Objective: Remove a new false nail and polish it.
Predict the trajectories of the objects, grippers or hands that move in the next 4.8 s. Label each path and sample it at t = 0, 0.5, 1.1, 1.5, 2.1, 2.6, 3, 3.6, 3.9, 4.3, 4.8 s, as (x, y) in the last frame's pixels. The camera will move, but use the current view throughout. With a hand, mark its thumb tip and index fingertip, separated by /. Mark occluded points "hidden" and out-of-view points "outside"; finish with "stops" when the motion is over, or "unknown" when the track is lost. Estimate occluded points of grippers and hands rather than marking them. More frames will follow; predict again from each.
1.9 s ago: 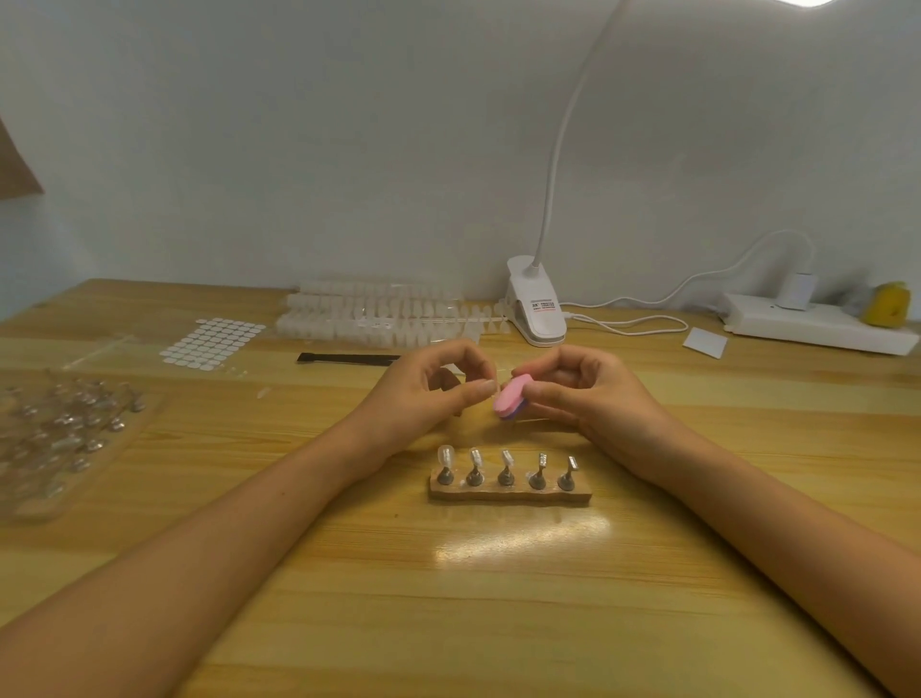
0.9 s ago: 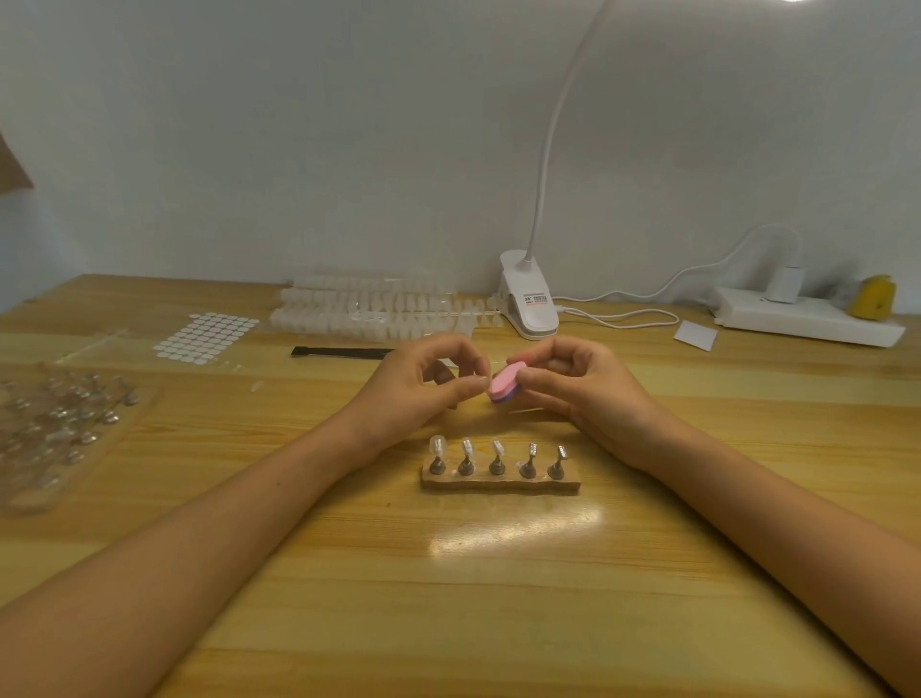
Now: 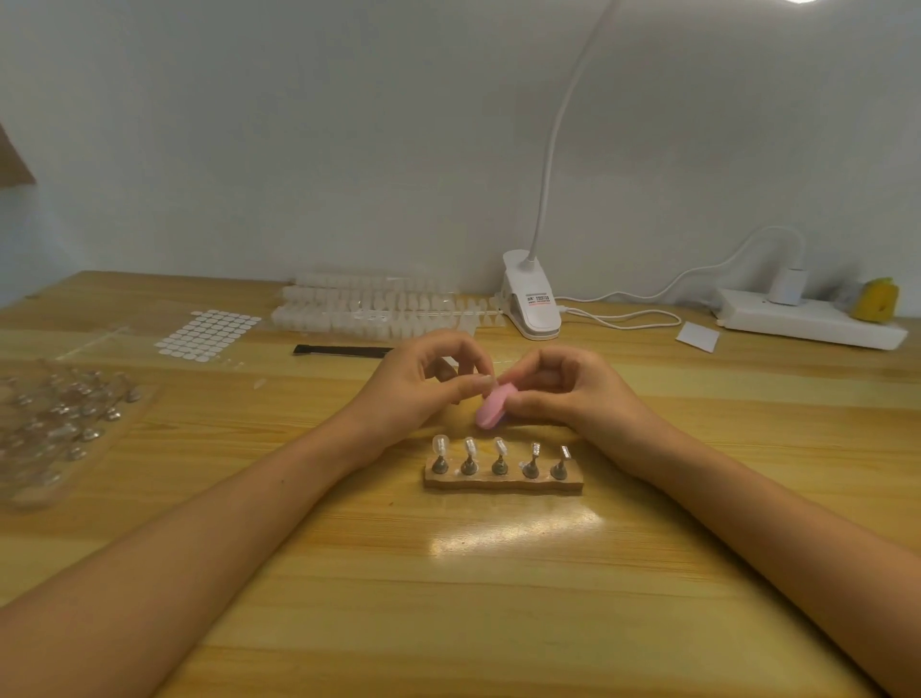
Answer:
pink nail buffer: (495, 406) (491, 412) (510, 378) (492, 407) (509, 401) stops
clear false nail: (495, 380) (496, 383) (495, 383) (496, 383) (498, 385) (504, 390) (537, 436) (533, 447) stops
left hand: (494, 377)/(495, 377) (495, 382)/(495, 382) (495, 380)/(498, 381) (495, 379)/(495, 380) (500, 381)/(500, 385) (511, 384)/(513, 410) (550, 480)/(534, 443) (555, 467)/(535, 460) (549, 469)/(527, 463) stops
right hand: (507, 394)/(503, 379) (505, 395)/(499, 382) (521, 373)/(514, 364) (504, 396)/(498, 383) (514, 395)/(506, 355) (503, 399)/(498, 382) (546, 444)/(537, 430) (532, 456)/(534, 443) (530, 460)/(534, 447) (534, 454)/(540, 439) (532, 460)/(534, 447)

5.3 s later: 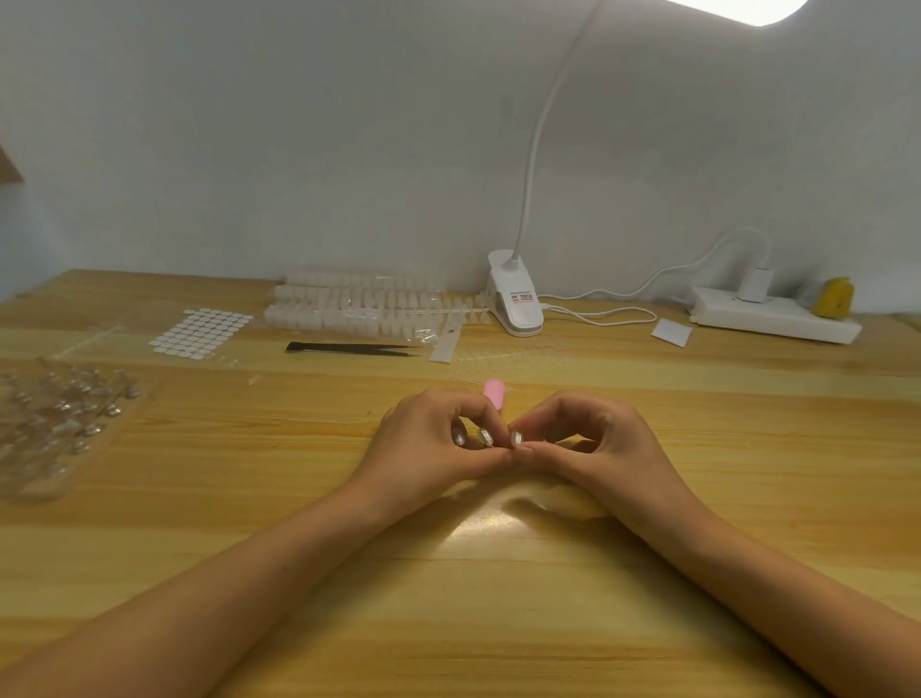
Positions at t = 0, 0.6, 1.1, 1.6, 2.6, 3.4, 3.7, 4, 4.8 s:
pink nail buffer: (494, 393) (494, 393) (494, 393) (494, 393) (535, 370) hidden hidden hidden (534, 376)
clear false nail: hidden hidden hidden hidden hidden (465, 373) (471, 376) (469, 367) (480, 396)
left hand: (531, 456)/(511, 448) (529, 453)/(509, 448) (525, 453)/(506, 449) (530, 466)/(514, 443) (463, 387)/(457, 369) (466, 372)/(462, 367) (471, 372)/(467, 372) (472, 365)/(461, 364) (484, 396)/(474, 392)
right hand: (514, 451)/(513, 431) (510, 450)/(518, 437) (513, 443)/(514, 435) (513, 444)/(514, 433) (529, 367)/(527, 334) (507, 387)/(508, 375) (516, 378)/(520, 377) (520, 370)/(517, 365) (526, 361)/(522, 347)

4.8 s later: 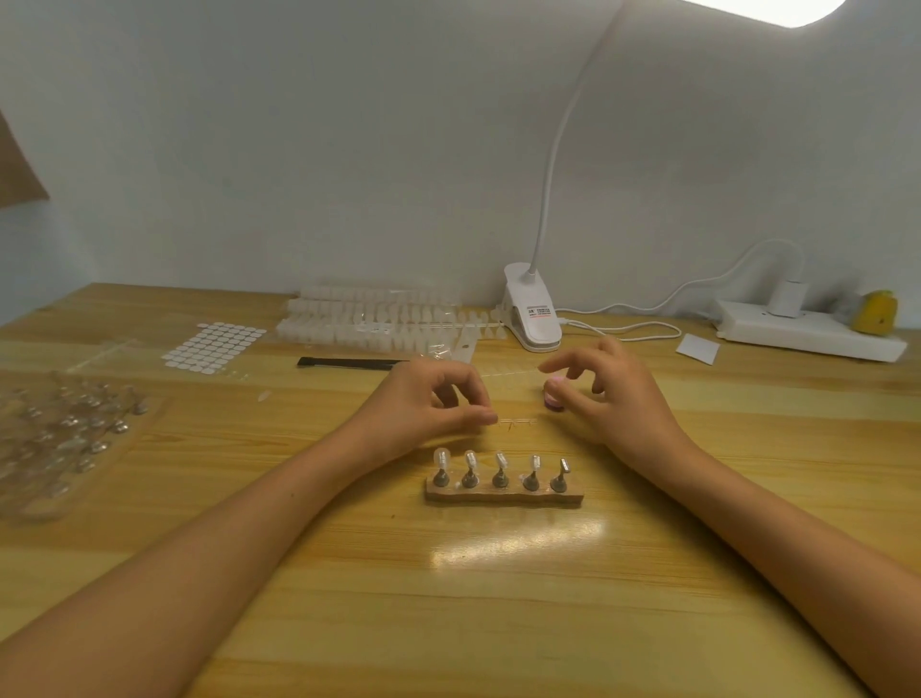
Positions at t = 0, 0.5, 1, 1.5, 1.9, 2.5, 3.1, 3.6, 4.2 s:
pink nail buffer: (553, 394) (564, 383) (536, 385) (511, 392) (542, 362) (522, 383) (513, 405) (516, 395) (504, 421)
clear false nail: (495, 416) (487, 408) (492, 411) (487, 405) (484, 400) (496, 380) (504, 396) (502, 383) (504, 392)
left hand: (499, 415)/(490, 411) (487, 404)/(481, 402) (490, 414)/(486, 410) (487, 410)/(482, 407) (485, 402)/(478, 401) (501, 381)/(493, 378) (505, 390)/(503, 392) (502, 385)/(496, 389) (502, 385)/(497, 387)
right hand: (544, 379)/(539, 363) (544, 406)/(548, 363) (543, 411)/(546, 366) (530, 409)/(499, 375) (539, 367)/(532, 350) (529, 371)/(525, 369) (521, 381)/(517, 380) (523, 376)/(517, 380) (510, 394)/(505, 394)

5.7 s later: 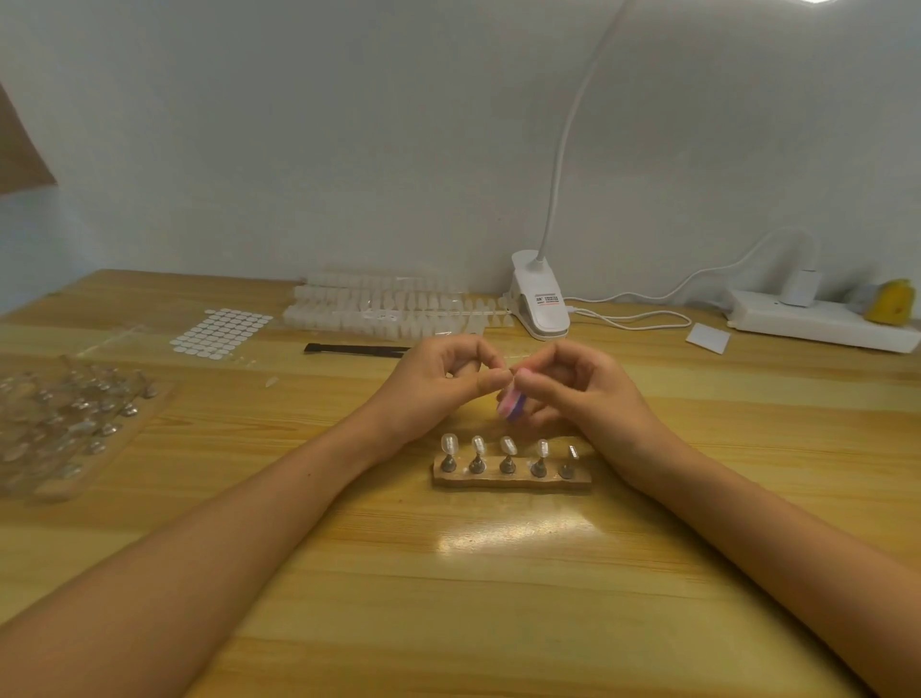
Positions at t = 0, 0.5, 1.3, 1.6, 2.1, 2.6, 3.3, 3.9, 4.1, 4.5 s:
pink nail buffer: (512, 400) (506, 405) (506, 407) (511, 406) (533, 384) (544, 378) (532, 380) (534, 374) (518, 392) (530, 393)
clear false nail: (511, 374) (508, 374) (511, 378) (511, 378) (515, 385) (518, 394) (513, 382) stops
right hand: (523, 373)/(519, 373) (515, 387)/(518, 380) (513, 393)/(516, 384) (516, 392)/(519, 383) (537, 364)/(537, 360) (544, 356)/(540, 357) (533, 366)/(535, 362) (542, 359)/(541, 357) (521, 377)/(523, 370) (542, 380)/(550, 368)

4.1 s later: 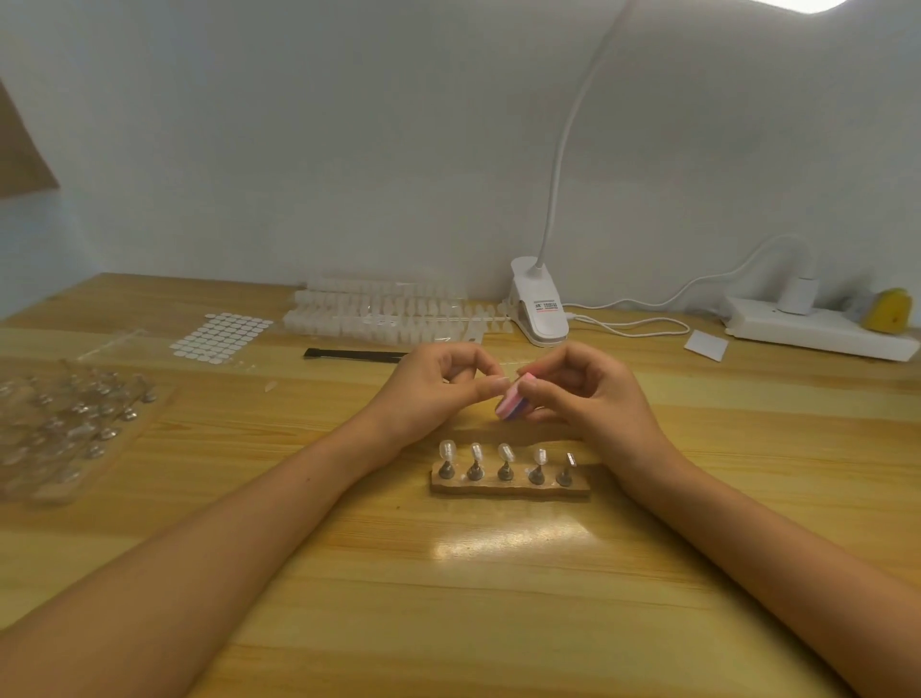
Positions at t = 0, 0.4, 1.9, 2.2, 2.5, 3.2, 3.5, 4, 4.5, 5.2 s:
pink nail buffer: (515, 400) (535, 404) (549, 414) stops
clear false nail: (509, 381) (510, 383) (524, 388) (547, 376) (578, 451) (571, 463) (568, 463) (570, 464) (570, 456) (567, 456)
left hand: (509, 376)/(503, 381) (510, 378)/(504, 382) (531, 381)/(524, 396) (532, 374)/(525, 389) (582, 488)/(559, 438) (595, 480)/(566, 470) (588, 478)/(561, 470) (585, 475)/(556, 466) (581, 477)/(560, 466) (577, 474)/(557, 463)
right hand: (519, 384)/(522, 377) (540, 387)/(548, 374) (518, 399)/(517, 380) (549, 383)/(548, 366) (589, 457)/(584, 439) (576, 466)/(570, 452) (577, 470)/(568, 455) (571, 473)/(569, 460) (574, 445)/(571, 443) (564, 456)/(575, 461)

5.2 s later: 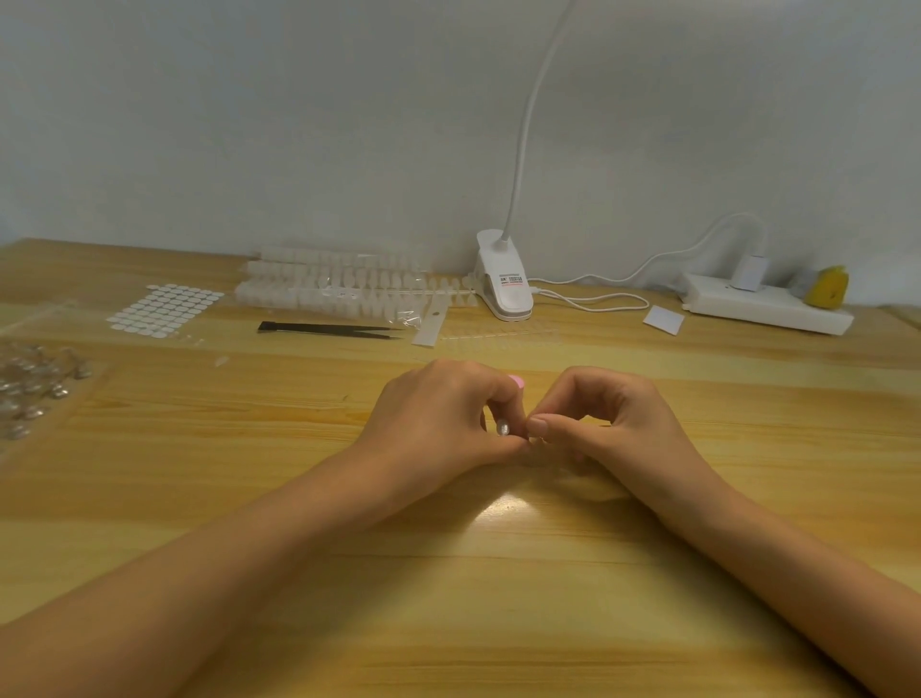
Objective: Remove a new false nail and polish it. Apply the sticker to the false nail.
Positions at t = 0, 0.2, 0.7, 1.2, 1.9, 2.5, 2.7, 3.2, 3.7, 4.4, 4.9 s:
sheet of white adhesive stickers: (166, 311) (166, 311) (166, 311) (166, 311) (195, 296) (256, 377) (266, 400) (262, 407) (261, 408) (247, 381) (218, 376)
small white adhesive sticker: hidden hidden hidden hidden hidden hidden hidden (296, 371) (297, 372) (321, 326) (541, 387)
left hand: (537, 443)/(519, 433) (537, 446)/(516, 432) (539, 446)/(509, 433) (282, 296)/(289, 286) (207, 306)/(160, 305) (254, 400)/(274, 347) (247, 413)/(290, 378) (269, 420)/(287, 366) (277, 417)/(287, 373) (256, 392)/(268, 344) (522, 435)/(504, 395)
right hand: (525, 426)/(536, 431) (518, 422)/(530, 426) (522, 417)/(529, 421) (533, 468)/(515, 434) (512, 419)/(481, 421) (499, 349)/(477, 359) (377, 361)/(354, 358) (303, 365)/(292, 359) (294, 361)/(288, 356) (326, 321)/(331, 323) (539, 378)/(533, 365)

